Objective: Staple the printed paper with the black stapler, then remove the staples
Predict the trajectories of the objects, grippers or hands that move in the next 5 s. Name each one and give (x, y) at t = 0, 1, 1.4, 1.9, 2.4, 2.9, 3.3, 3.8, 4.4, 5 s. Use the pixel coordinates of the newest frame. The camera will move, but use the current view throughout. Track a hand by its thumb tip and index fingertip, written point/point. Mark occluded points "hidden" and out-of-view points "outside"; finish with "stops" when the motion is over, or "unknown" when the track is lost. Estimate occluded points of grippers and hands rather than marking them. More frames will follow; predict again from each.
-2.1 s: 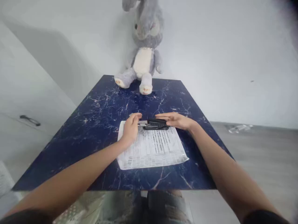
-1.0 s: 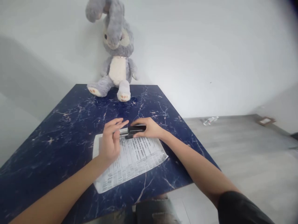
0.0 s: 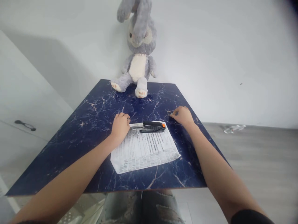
black stapler: (153, 127) (151, 124) (151, 124) (152, 124) (152, 124) (152, 123) (152, 123) (150, 129) (149, 124) (155, 121)
printed paper: (145, 149) (145, 149) (145, 149) (145, 149) (145, 149) (145, 149) (145, 149) (145, 149) (145, 149) (146, 141)
left hand: (132, 120)/(131, 120) (143, 127)/(141, 126) (143, 125)/(140, 125) (143, 125)/(141, 125) (143, 125)/(141, 125) (144, 126)/(142, 126) (140, 126)/(141, 126) (143, 131)/(143, 125) (132, 120)/(137, 121) (141, 128)/(141, 119)
right hand: (171, 114)/(174, 116) (152, 127)/(150, 121) (152, 127)/(150, 121) (152, 127)/(150, 121) (152, 127)/(150, 121) (152, 127)/(149, 121) (153, 126)/(150, 120) (149, 134)/(145, 127) (147, 128)/(146, 122) (153, 125)/(151, 119)

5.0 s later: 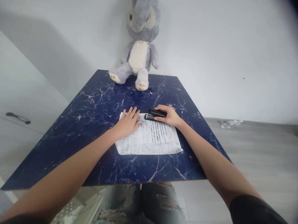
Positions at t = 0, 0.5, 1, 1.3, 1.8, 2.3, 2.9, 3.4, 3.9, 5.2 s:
black stapler: (156, 115) (157, 117) (157, 116) (157, 117) (160, 119) (179, 118) (143, 107) (106, 108) (149, 129) (172, 118)
printed paper: (149, 135) (150, 136) (150, 136) (150, 136) (150, 136) (150, 136) (150, 136) (150, 136) (150, 136) (136, 134)
left hand: (141, 122)/(141, 113) (138, 118)/(144, 114) (139, 118)/(143, 114) (139, 119)/(143, 115) (141, 120)/(144, 116) (148, 125)/(152, 119) (70, 91)/(72, 92) (4, 97)/(35, 111) (125, 104)/(125, 112) (130, 111)/(132, 114)
right hand: (154, 119)/(152, 113) (159, 108)/(155, 113) (158, 108)/(155, 115) (158, 109)/(156, 116) (163, 124)/(157, 118) (180, 122)/(178, 117) (142, 112)/(143, 107) (104, 113)/(107, 109) (147, 130)/(148, 128) (177, 122)/(170, 118)

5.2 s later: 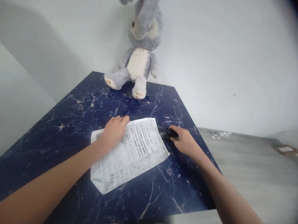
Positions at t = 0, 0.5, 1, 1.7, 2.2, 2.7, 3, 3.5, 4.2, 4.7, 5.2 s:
black stapler: (169, 133) (168, 138) (165, 135) (163, 137) (160, 134) (159, 135) (166, 135) (164, 139) (161, 140) stops
printed paper: (129, 153) (129, 158) (130, 179) (137, 177) (139, 177) (139, 175) (141, 174) (136, 182) (130, 191) stops
left hand: (124, 123)/(126, 125) (145, 146)/(154, 140) (150, 154)/(151, 142) (150, 155)/(158, 145) (150, 152)/(153, 139) (149, 151)/(150, 138) (148, 152)/(153, 142) (145, 145)/(149, 138) (144, 148)/(152, 145) (151, 158)/(157, 148) (150, 157)/(156, 148)
right hand: (175, 138)/(167, 133) (172, 141)/(163, 136) (166, 140)/(160, 130) (158, 138)/(157, 131) (159, 133)/(159, 137) (159, 132)/(158, 137) (162, 133)/(163, 134) (159, 140)/(159, 136) (156, 142)/(158, 141) (156, 142)/(155, 139) (156, 143)/(155, 140)

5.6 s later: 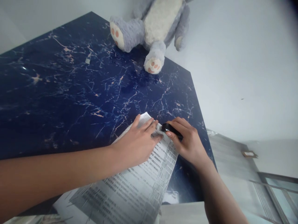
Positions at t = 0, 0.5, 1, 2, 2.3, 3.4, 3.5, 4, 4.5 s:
black stapler: (171, 131) (171, 131) (166, 128) (186, 117) (183, 117) (179, 113) stops
printed paper: (128, 177) (129, 177) (127, 177) (132, 175) (132, 172) (138, 172) (137, 173) (135, 177) (134, 175)
left hand: (152, 144)/(162, 136) (152, 145)/(161, 136) (149, 146)/(158, 140) (151, 144)/(161, 140) (153, 143)/(161, 135) (153, 145)/(168, 137) (153, 145)/(166, 141) (154, 147)/(167, 137) (160, 153)/(156, 130)
right hand: (167, 131)/(164, 127) (167, 131)/(164, 127) (165, 129)/(164, 128) (185, 116)/(187, 119) (185, 115)/(185, 117) (179, 112)/(179, 112) stops

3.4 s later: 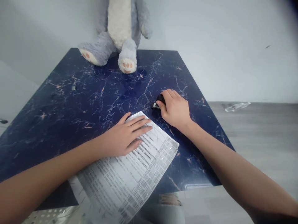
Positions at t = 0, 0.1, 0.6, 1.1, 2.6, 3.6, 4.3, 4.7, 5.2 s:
black stapler: (160, 101) (159, 101) (159, 102) (158, 101) (166, 98) (166, 98) (169, 96) (154, 109) (151, 112)
printed paper: (126, 167) (126, 168) (127, 171) (127, 168) (126, 149) (125, 148) (131, 143) (140, 148) (140, 149)
left hand: (140, 140)/(153, 129) (140, 140)/(153, 132) (140, 141)/(153, 128) (147, 146)/(140, 125) (155, 143)/(161, 128) (155, 142)/(160, 130) (148, 144)/(158, 131) (157, 144)/(161, 140) (115, 101)/(125, 102)
right hand: (159, 100)/(160, 100) (159, 100)/(161, 100) (158, 100)/(160, 100) (158, 101)/(160, 101) (164, 96)/(165, 93) (163, 96)/(165, 94) (169, 101)/(171, 96) (153, 111)/(146, 100) (161, 102)/(152, 102)

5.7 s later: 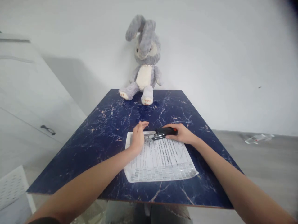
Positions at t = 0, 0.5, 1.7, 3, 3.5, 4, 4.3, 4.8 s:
black stapler: (164, 133) (160, 127) (172, 123) (171, 124) (169, 124) (170, 123) (170, 123) (167, 127)
small strip of staples: hidden hidden hidden hidden hidden (121, 114) (131, 118) (150, 124)
left hand: (140, 121)/(148, 124) (143, 120)/(150, 121) (127, 120)/(129, 118) (113, 119)/(115, 116) (115, 118)/(114, 116) (127, 112)/(125, 112) (146, 120)/(146, 122) (150, 126)/(152, 124)
right hand: (167, 136)/(163, 130) (170, 132)/(161, 130) (173, 125)/(172, 121) (174, 125)/(171, 122) (173, 126)/(170, 123) (173, 125)/(172, 120) (172, 127)/(171, 121) (169, 130)/(167, 126)

